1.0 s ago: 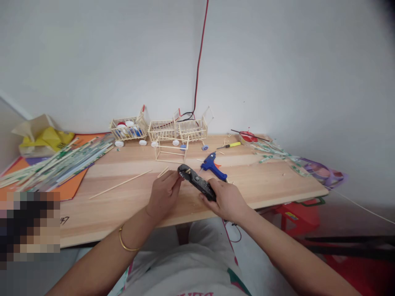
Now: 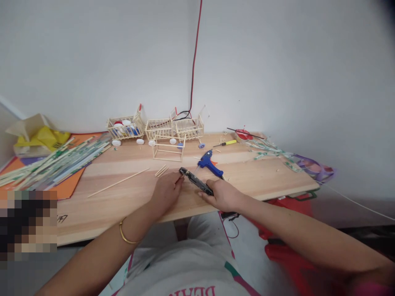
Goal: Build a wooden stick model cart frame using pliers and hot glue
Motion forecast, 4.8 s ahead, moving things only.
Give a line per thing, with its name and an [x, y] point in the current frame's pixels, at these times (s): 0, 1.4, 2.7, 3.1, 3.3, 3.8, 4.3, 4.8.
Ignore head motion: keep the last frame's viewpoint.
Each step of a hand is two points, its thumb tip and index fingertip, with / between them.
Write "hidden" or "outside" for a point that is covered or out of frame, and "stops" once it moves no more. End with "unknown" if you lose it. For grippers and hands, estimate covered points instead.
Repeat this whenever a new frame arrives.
black cutting pliers: [197, 181] [238, 163] [240, 166] stops
small wooden stick piece: [181, 176] [154, 169] [163, 182] [166, 182] [166, 182] [166, 182] [166, 179] [165, 176]
left hand: [182, 179]/[182, 182] [156, 173]/[156, 175] [161, 179]/[165, 183] [160, 179]/[161, 179] [160, 179]/[161, 179] [160, 179]/[161, 179] [161, 175]/[164, 177] [159, 170]/[160, 171]
right hand: [201, 193]/[209, 193] [238, 167]/[243, 159] [194, 185]/[190, 184] [176, 169]/[173, 171] [170, 169]/[169, 170] [170, 169]/[170, 171] [168, 171]/[168, 173] [180, 168]/[182, 170]

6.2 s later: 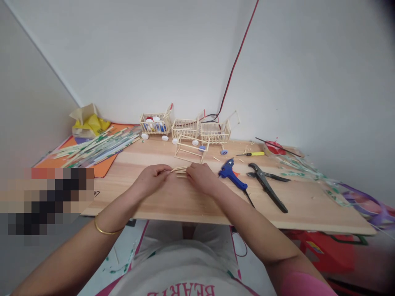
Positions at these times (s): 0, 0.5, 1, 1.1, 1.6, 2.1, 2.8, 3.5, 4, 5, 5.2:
long wooden stick: [157, 174] [176, 195] [183, 203] [183, 202] [185, 209] [189, 207] [188, 206] [187, 205] [187, 203] [181, 196] [184, 195]
short wooden stick: [186, 170] [193, 174] [195, 177] [197, 178] [202, 183] [206, 185] [206, 184] [207, 185] [206, 185] [211, 176] [212, 168]
left hand: [171, 172]/[173, 175] [192, 172]/[193, 173] [198, 177]/[197, 178] [199, 177]/[198, 178] [206, 185]/[206, 183] [204, 194]/[204, 197] [204, 193]/[203, 199] [205, 194]/[199, 203] [205, 194]/[200, 201] [194, 189]/[194, 191] [196, 189]/[195, 190]
right hand: [190, 175]/[189, 177] [191, 182]/[194, 181] [194, 185]/[196, 184] [201, 180]/[199, 179] [201, 179]/[201, 182] [209, 173]/[212, 180] [208, 172]/[212, 181] [209, 174]/[210, 179] [206, 176]/[209, 181] [213, 167]/[214, 172] [216, 164]/[215, 163]

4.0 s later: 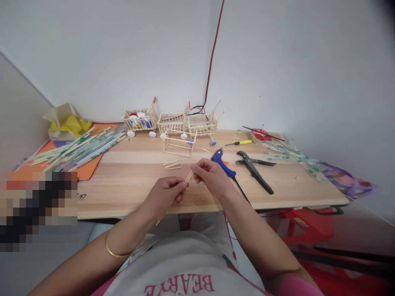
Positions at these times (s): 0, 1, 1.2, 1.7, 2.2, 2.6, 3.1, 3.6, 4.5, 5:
black cutting pliers: [252, 168] [252, 168] [252, 168] [245, 173] [235, 180] [225, 187] [207, 194] [203, 193] [196, 185] [195, 194]
long wooden stick: [176, 196] [171, 190] [174, 188] [177, 185] [173, 186] [186, 189] [186, 189] [186, 189] [178, 187] [172, 206]
short wooden stick: [191, 175] [197, 166] [199, 159] stops
left hand: [192, 184]/[188, 192] [182, 181]/[182, 184] [183, 181]/[184, 182] [184, 178]/[185, 179] [182, 176]/[178, 180] [194, 181]/[190, 183] [196, 187]/[186, 182] [193, 187]/[184, 180] [187, 178]/[182, 170] [179, 197]/[194, 176]
right hand: [192, 167]/[196, 172] [199, 158]/[201, 163] [203, 155]/[203, 155] unknown

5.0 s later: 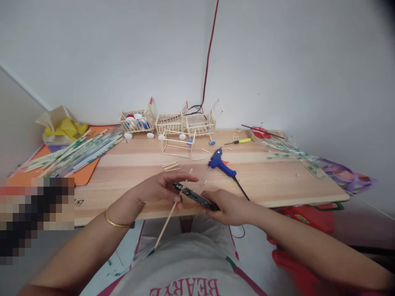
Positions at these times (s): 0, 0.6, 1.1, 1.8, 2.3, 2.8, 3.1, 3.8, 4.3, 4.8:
black cutting pliers: [196, 197] [197, 196] [196, 194] [195, 193] [195, 193] [195, 196] [196, 195] [196, 196] [206, 190] [251, 167]
long wooden stick: [172, 210] [175, 213] [173, 210] [172, 209] [171, 211] [172, 212] [172, 212] [171, 214] [164, 202] [164, 197]
left hand: [179, 200]/[194, 178] [182, 202]/[195, 179] [180, 200]/[193, 176] [179, 199]/[191, 176] [179, 201]/[191, 177] [179, 202]/[192, 179] [179, 203]/[192, 179] [180, 204]/[193, 180] [178, 195]/[188, 173] [180, 173]/[185, 170]
right hand: [208, 211]/[207, 208] [201, 208]/[208, 209] [198, 209]/[207, 207] [199, 206]/[206, 206] [198, 207]/[206, 207] [198, 208]/[208, 210] [199, 208]/[207, 209] [199, 209]/[205, 211] [209, 206]/[214, 204] [245, 170]/[261, 168]

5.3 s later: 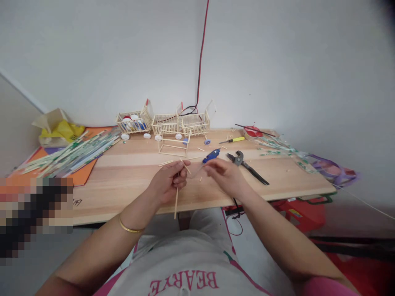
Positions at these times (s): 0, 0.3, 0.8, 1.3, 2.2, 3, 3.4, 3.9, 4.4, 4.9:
long wooden stick: [177, 197] [180, 195] [183, 192] [179, 195] [180, 199] [180, 190] [181, 184] stops
short cut wooden stick: [187, 169] [190, 166] [180, 173] [181, 174] [181, 173] [185, 167] [187, 166] stops
left hand: [186, 164]/[189, 165] [184, 168]/[183, 158] [184, 169]/[181, 156] [186, 170]/[184, 160] [186, 171]/[184, 159] [182, 170]/[183, 163] [187, 180]/[188, 184] [186, 181]/[181, 194] [186, 182]/[182, 195] [185, 182]/[184, 194]
right hand: [207, 168]/[205, 169] [191, 172]/[192, 177] [183, 179]/[184, 182] [179, 183]/[183, 189] [181, 182]/[185, 190] [183, 174]/[186, 181] [185, 171]/[186, 178] [183, 174]/[184, 180] stops

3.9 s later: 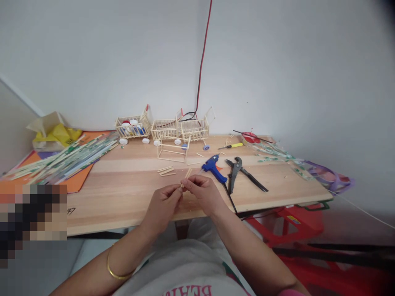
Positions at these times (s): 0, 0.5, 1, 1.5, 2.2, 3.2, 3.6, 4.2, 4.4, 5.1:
black cutting pliers: [239, 170] [239, 170] [239, 170] [239, 170] [236, 171] [239, 172] [200, 195] [195, 198] [193, 197] [192, 200]
long wooden stick: [181, 190] [182, 191] [180, 190] [170, 187] [172, 182] [170, 184] [178, 188] [180, 191] [179, 191] [177, 198]
left hand: [185, 188]/[180, 202] [185, 190]/[181, 204] [184, 189]/[184, 202] [174, 184]/[178, 188] [174, 181]/[178, 181] [173, 182]/[172, 185] [181, 187]/[179, 191] [182, 195]/[181, 193] [181, 194]/[181, 194] [180, 201]/[182, 169]
right hand: [183, 181]/[183, 188] [183, 182]/[185, 189] [182, 181]/[184, 188] [189, 171]/[191, 178] [227, 178]/[245, 167] [244, 189]/[238, 176] [204, 217]/[205, 187] [197, 222]/[201, 195] [197, 219]/[200, 198] [198, 215]/[205, 213]

